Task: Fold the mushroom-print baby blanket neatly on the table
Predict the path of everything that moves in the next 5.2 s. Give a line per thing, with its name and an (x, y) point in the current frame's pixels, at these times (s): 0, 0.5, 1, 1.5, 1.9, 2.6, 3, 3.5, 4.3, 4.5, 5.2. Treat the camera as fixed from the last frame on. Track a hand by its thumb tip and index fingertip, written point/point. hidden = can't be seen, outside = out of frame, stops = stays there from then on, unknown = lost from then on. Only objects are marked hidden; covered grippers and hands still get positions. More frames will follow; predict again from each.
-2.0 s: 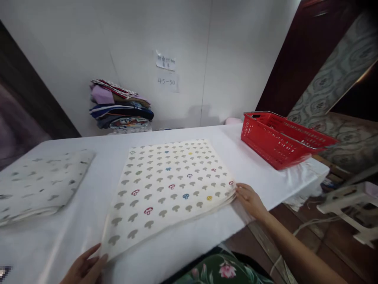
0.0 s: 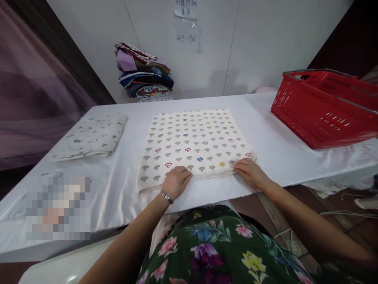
left hand: (191, 175)/(192, 177) (191, 175)/(191, 176) (191, 176)/(191, 176) (193, 177)/(193, 176) (200, 176)/(202, 170) (201, 175)/(200, 177) (202, 176)/(201, 176) (203, 177)/(202, 174) (203, 174)/(201, 173) (204, 176)/(202, 174) (200, 172)/(200, 169)
right hand: (237, 169)/(233, 170) (237, 169)/(232, 170) (237, 171)/(232, 172) (239, 167)/(233, 168) (239, 164)/(235, 166) (242, 171)/(235, 173) (241, 171)/(235, 172) (241, 166)/(235, 167) (241, 173)/(236, 173) (241, 168)/(236, 168) (243, 164)/(235, 162)

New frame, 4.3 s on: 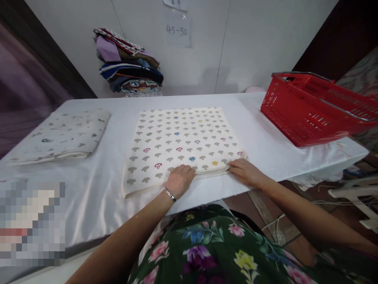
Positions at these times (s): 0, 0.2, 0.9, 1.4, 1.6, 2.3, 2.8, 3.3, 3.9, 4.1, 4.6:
left hand: (195, 174)/(194, 173) (197, 177)/(194, 174) (192, 173)/(192, 170) (193, 177)/(192, 175) (190, 179)/(192, 176) (156, 185)/(161, 181) (122, 205)/(134, 189) (127, 181)/(127, 175) (146, 173)/(144, 163) (142, 175)/(146, 166) (146, 145)/(140, 138)
right hand: (234, 173)/(229, 173) (234, 167)/(229, 167) (235, 163)/(227, 162) (230, 171)/(223, 168) (234, 173)/(225, 171) (220, 176)/(210, 174) (219, 180)/(205, 178) unknown

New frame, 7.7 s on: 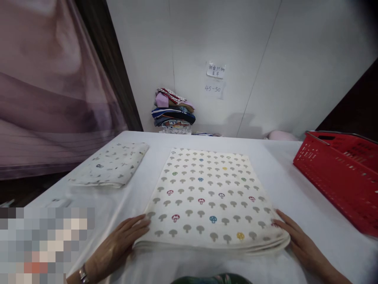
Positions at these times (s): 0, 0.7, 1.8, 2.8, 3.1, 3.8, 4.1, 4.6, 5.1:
cream mushroom-print baby blanket: (210, 192) (210, 169) (207, 167) (209, 167) (209, 167) (211, 166) (216, 169) (218, 202) (219, 209)
left hand: (134, 240)/(149, 230) (167, 147)/(166, 148) (178, 145)/(175, 147) (186, 161)/(183, 156) (175, 166)/(171, 160) (173, 164)/(168, 166) (169, 168)/(165, 172) (161, 209)/(155, 205) (153, 227)/(152, 225)
right hand: (283, 237)/(274, 222) (262, 163)/(259, 163) (245, 156)/(247, 158) (230, 163)/(230, 158) (240, 175)/(241, 168) (249, 175)/(254, 176) (258, 178)/(264, 174) (272, 209)/(277, 199) (226, 207)/(225, 195)

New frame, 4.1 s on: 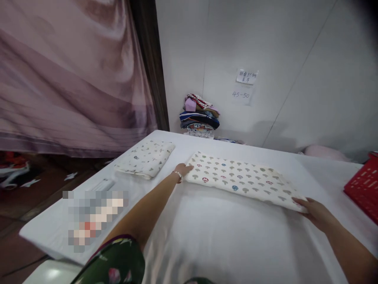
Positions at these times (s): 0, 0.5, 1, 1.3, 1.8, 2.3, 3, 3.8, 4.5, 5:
cream mushroom-print baby blanket: (239, 178) (239, 215) (241, 222) (239, 222) (239, 217) (239, 217) (244, 221) (228, 213) stops
left hand: (193, 169)/(188, 171) (183, 206)/(177, 201) (175, 221)/(174, 219) (173, 225)/(171, 226) (173, 236)/(171, 237) (170, 240)/(171, 226) (170, 239)/(171, 224) (195, 207)/(193, 194) (193, 210)/(192, 193) (190, 205)/(194, 194)
right hand: (292, 198)/(300, 195) (311, 241)/(319, 230) (250, 223)/(248, 209) (210, 185)/(209, 178) (192, 180)/(188, 175) (186, 183)/(183, 178) (181, 191)/(182, 181) (205, 200)/(207, 186) (270, 196)/(272, 187) (319, 215)/(314, 216)

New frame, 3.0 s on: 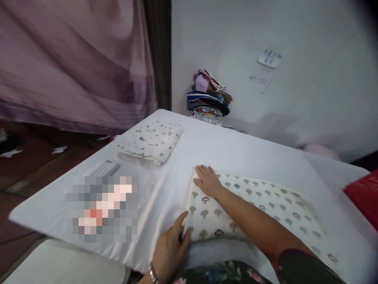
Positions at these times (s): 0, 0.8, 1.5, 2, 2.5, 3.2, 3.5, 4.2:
cream mushroom-print baby blanket: (257, 213) (238, 203) (238, 203) (245, 205) (245, 204) (271, 221) stops
left hand: (189, 229)/(187, 213) (215, 199)/(211, 184) (208, 200)/(206, 182) (207, 195)/(209, 184) (225, 230)/(236, 219) (247, 249)/(249, 224) (251, 262)/(248, 228) (229, 194)/(220, 179)
right hand: (195, 180)/(194, 168) (223, 192)/(223, 177) (283, 192)/(283, 182) (332, 214)/(322, 212) (322, 226)/(318, 229) (292, 233)/(291, 212) (262, 256)/(255, 225) (249, 198)/(247, 184)

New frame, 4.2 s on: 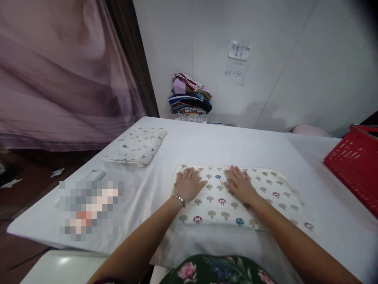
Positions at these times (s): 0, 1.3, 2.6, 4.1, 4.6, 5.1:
cream mushroom-print baby blanket: (236, 198) (236, 198) (242, 206) (206, 194) (205, 197) (202, 202)
left hand: (206, 181)/(199, 171) (194, 172)/(187, 161) (214, 214)/(212, 196) (179, 193)/(179, 182) (178, 196)/(178, 180) (176, 201)/(176, 178)
right hand: (226, 183)/(227, 171) (272, 185)/(275, 175) (304, 195)/(298, 199) (200, 205)/(197, 191) (192, 172)/(189, 162) (194, 177)/(192, 176)

